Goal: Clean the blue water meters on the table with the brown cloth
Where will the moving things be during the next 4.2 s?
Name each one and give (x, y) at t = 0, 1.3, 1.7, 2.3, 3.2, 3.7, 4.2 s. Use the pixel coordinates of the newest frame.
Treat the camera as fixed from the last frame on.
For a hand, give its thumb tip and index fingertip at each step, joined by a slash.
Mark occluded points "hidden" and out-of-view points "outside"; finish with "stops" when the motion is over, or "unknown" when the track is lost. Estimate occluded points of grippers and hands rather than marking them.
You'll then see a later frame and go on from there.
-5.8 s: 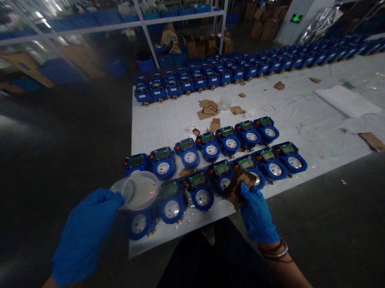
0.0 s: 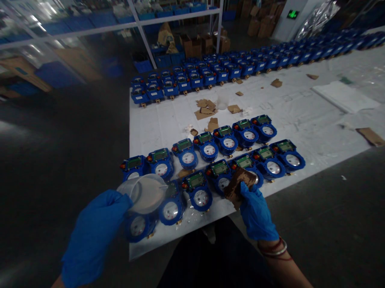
clear plastic measuring jug: (146, 194) hidden hidden (148, 199) (147, 200) stops

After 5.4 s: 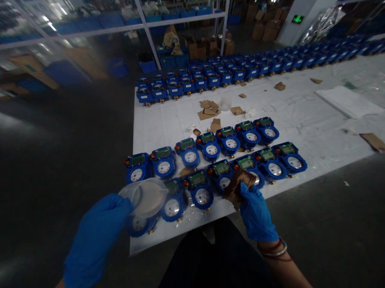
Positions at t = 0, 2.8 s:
clear plastic measuring jug: (147, 198) (140, 202)
left hand: (125, 203)/(118, 213) (117, 207)/(110, 220)

